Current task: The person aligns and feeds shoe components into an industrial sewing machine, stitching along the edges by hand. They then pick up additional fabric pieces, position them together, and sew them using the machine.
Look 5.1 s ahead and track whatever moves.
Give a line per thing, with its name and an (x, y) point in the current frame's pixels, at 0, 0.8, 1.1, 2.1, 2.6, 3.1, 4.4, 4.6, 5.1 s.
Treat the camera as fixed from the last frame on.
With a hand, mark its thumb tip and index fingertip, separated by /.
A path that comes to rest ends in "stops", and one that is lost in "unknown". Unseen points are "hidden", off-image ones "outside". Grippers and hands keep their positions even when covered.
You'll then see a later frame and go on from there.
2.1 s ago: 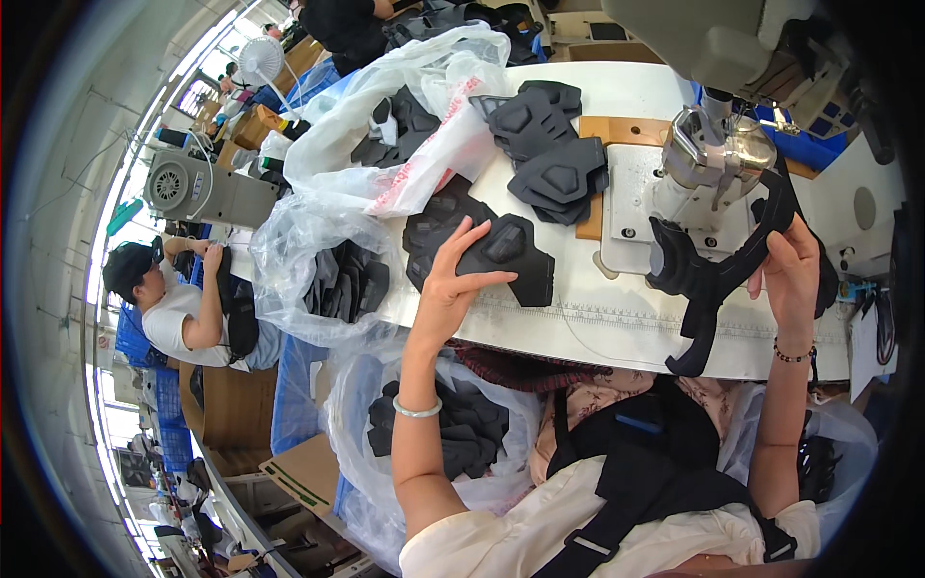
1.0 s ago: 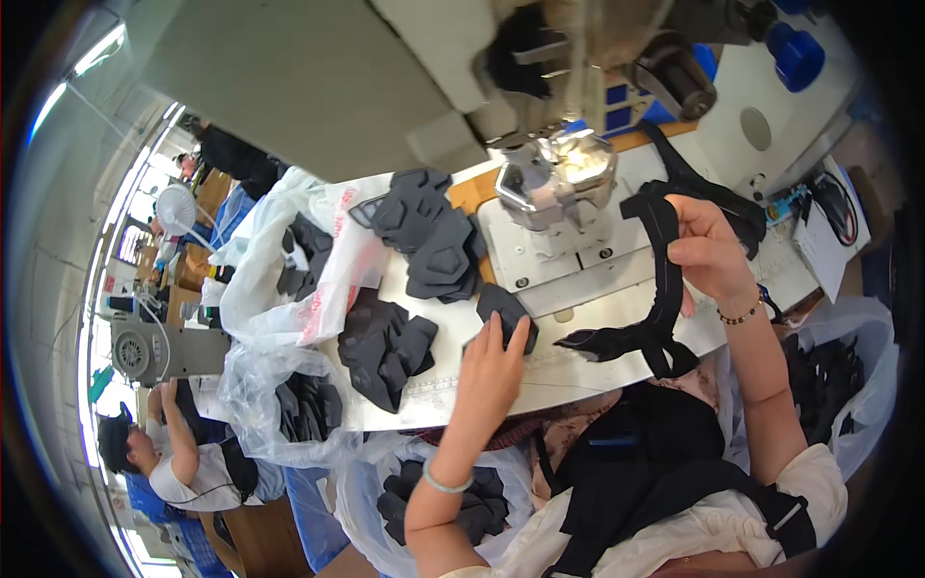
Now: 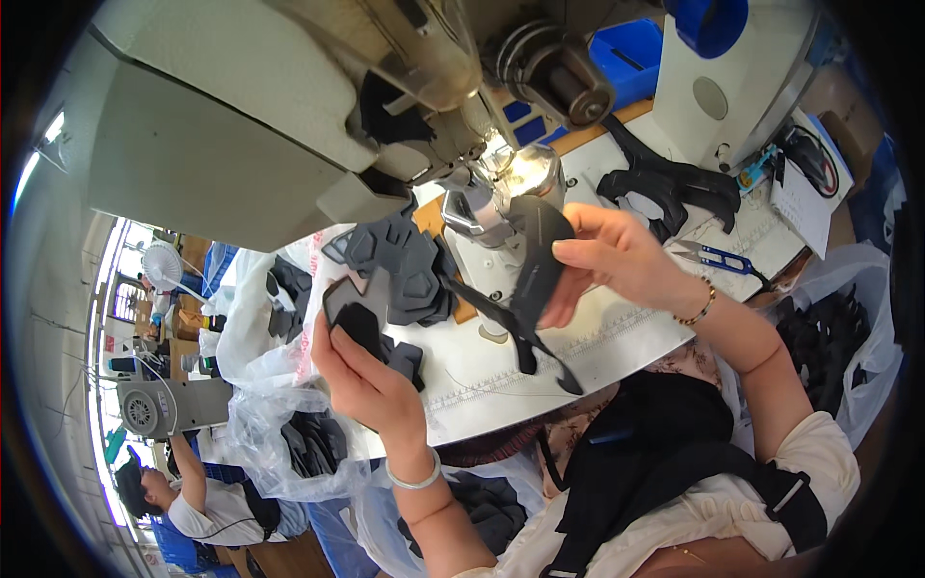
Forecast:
black curved shoe upper piece: (536, 275) (498, 212) (497, 217) (495, 220) (497, 220) (491, 249) (473, 270) (472, 275) (475, 267)
dark gray molded shoe panel: (356, 314) (434, 240) (425, 237) (472, 236) (475, 236) (473, 253) (460, 253) stops
left hand: (341, 334)/(324, 312) (484, 283)/(491, 231) (460, 268)/(489, 232) (467, 260)/(482, 223) (464, 263)/(488, 216) (460, 272)/(480, 220) (440, 270)/(462, 222) stops
right hand: (557, 256)/(548, 264) (516, 232)/(489, 255) (536, 254)/(521, 223) (526, 252)/(512, 240) unknown

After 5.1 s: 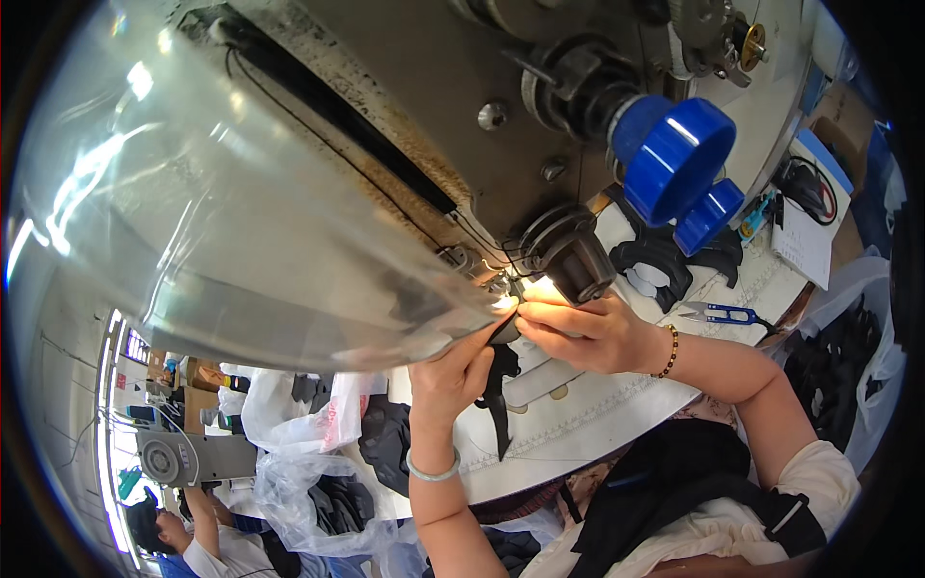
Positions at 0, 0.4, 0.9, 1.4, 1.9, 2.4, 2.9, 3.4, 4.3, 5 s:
dark gray molded shoe panel: (493, 334) (492, 330) (486, 327) (489, 335) (492, 337) (491, 335) (492, 333) (487, 333) (468, 350) (466, 345)

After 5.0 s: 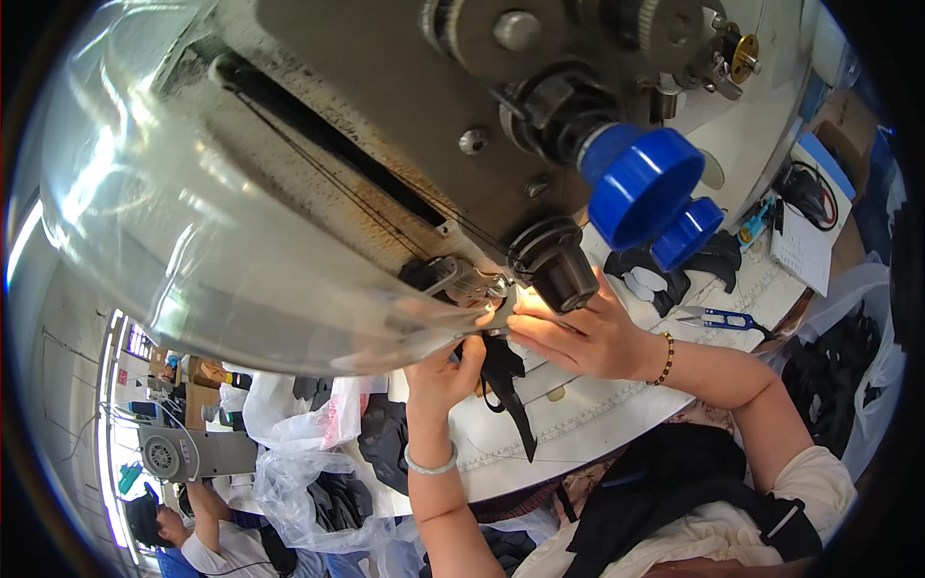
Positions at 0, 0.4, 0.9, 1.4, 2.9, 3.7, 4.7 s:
black curved shoe upper piece: (500, 357) (534, 350) (517, 348) (510, 329) (538, 343) (531, 342) (560, 353)
dark gray molded shoe panel: (462, 347) (505, 333) (500, 345) (473, 349) (473, 344) (479, 345) (483, 358)
left hand: (466, 341)/(483, 304) (509, 341)/(508, 302) (502, 353)/(502, 314) (469, 369)/(484, 313) (505, 376)/(516, 325) (493, 353)/(503, 311) (518, 366)/(518, 322)
right hand: (528, 339)/(517, 327) (547, 330)/(526, 314) (542, 333)/(522, 320) (544, 328)/(527, 317) (538, 324)/(536, 334) (536, 332)/(527, 334) (549, 316)/(543, 321)

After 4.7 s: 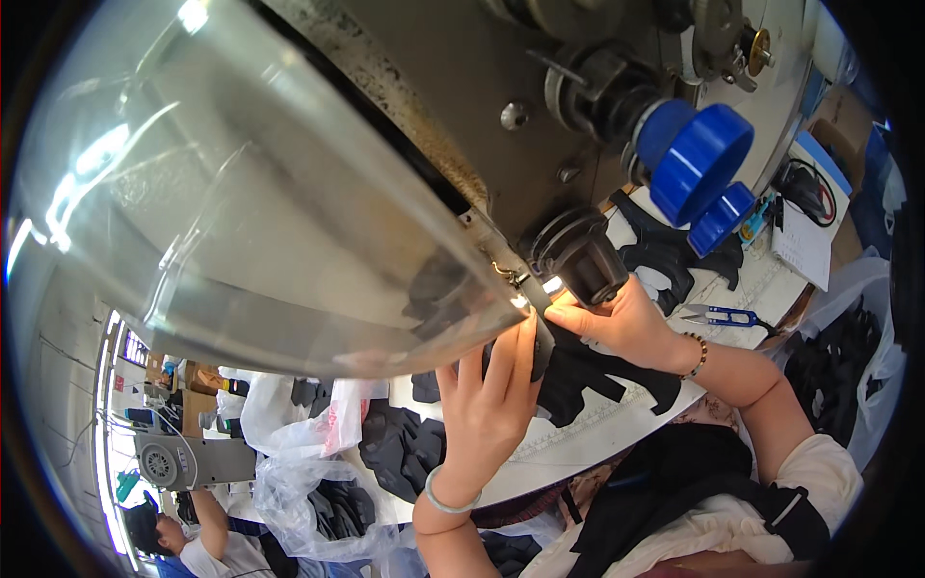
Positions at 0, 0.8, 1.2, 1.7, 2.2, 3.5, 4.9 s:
black curved shoe upper piece: (567, 354) (561, 352) (560, 353) (560, 355) (560, 357) (548, 365) (566, 315)
dark gray molded shoe panel: (488, 361) (486, 341) (477, 339) (474, 349) (480, 344) (475, 348) (474, 322)
left hand: (524, 369)/(524, 323) (503, 383)/(536, 343) (494, 378)/(531, 341) (495, 379)/(537, 339) (484, 378)/(520, 332) (475, 377)/(506, 328) (482, 348)/(500, 306)
right hand: (555, 317)/(549, 323) (561, 355)/(549, 342) (564, 360)/(554, 329) (566, 359)/(588, 324) (557, 345)/(582, 311) (576, 359)/(539, 333) (552, 201)/(557, 237)

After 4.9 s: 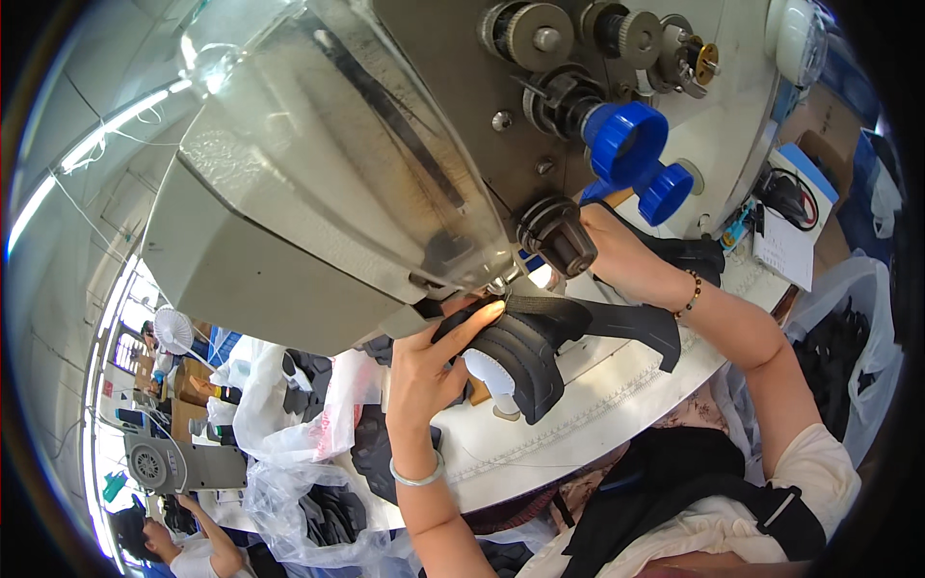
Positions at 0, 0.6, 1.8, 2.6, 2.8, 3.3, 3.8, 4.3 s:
black curved shoe upper piece: (552, 318) (535, 345) (530, 352) (538, 349) (539, 352) (534, 317) (534, 303) (538, 316)
left hand: (473, 350)/(491, 310) (459, 354)/(495, 305) (451, 368)/(477, 321) (457, 364)/(482, 319) (457, 364)/(484, 315) (457, 357)/(492, 303) (451, 363)/(475, 309) (474, 380)/(502, 320)
right hand: (539, 211)/(543, 246) (576, 364)/(545, 328) (553, 347)/(521, 319) (555, 345)/(527, 319) (556, 348)/(528, 322) (547, 356)/(525, 332) (545, 352)/(525, 329) (564, 326)/(543, 312)

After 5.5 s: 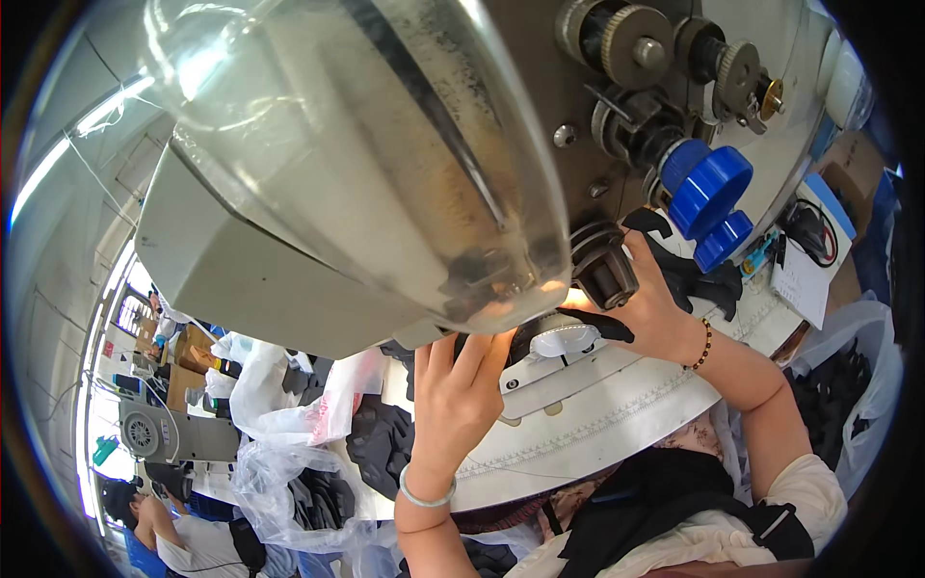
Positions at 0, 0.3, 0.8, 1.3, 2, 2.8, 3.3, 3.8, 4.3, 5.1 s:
black curved shoe upper piece: (564, 318) (561, 312) (559, 304) (531, 326) (532, 320) (542, 309) (558, 309) (544, 298) (558, 301) (559, 301)
dark gray molded shoe panel: (480, 345) (487, 341) (480, 337) (479, 365) (484, 360) (508, 361) (520, 351) (511, 347) (496, 345) (504, 348)
left hand: (480, 368)/(504, 322) (479, 367)/(498, 322) (490, 351)/(502, 314) (469, 374)/(487, 322) (497, 357)/(504, 321) (477, 375)/(521, 326) (519, 374)/(545, 333) (519, 367)/(553, 331) (538, 360)/(550, 322) (538, 352)/(551, 323)
right hand: (584, 320)/(552, 302) (583, 312)/(560, 301) (580, 309)/(561, 280) (590, 307)/(565, 300) (591, 296)/(567, 290) (578, 293)/(554, 280) (582, 283)/(563, 272) (542, 234)/(533, 256) (549, 246)/(535, 262) (564, 256)/(555, 248)

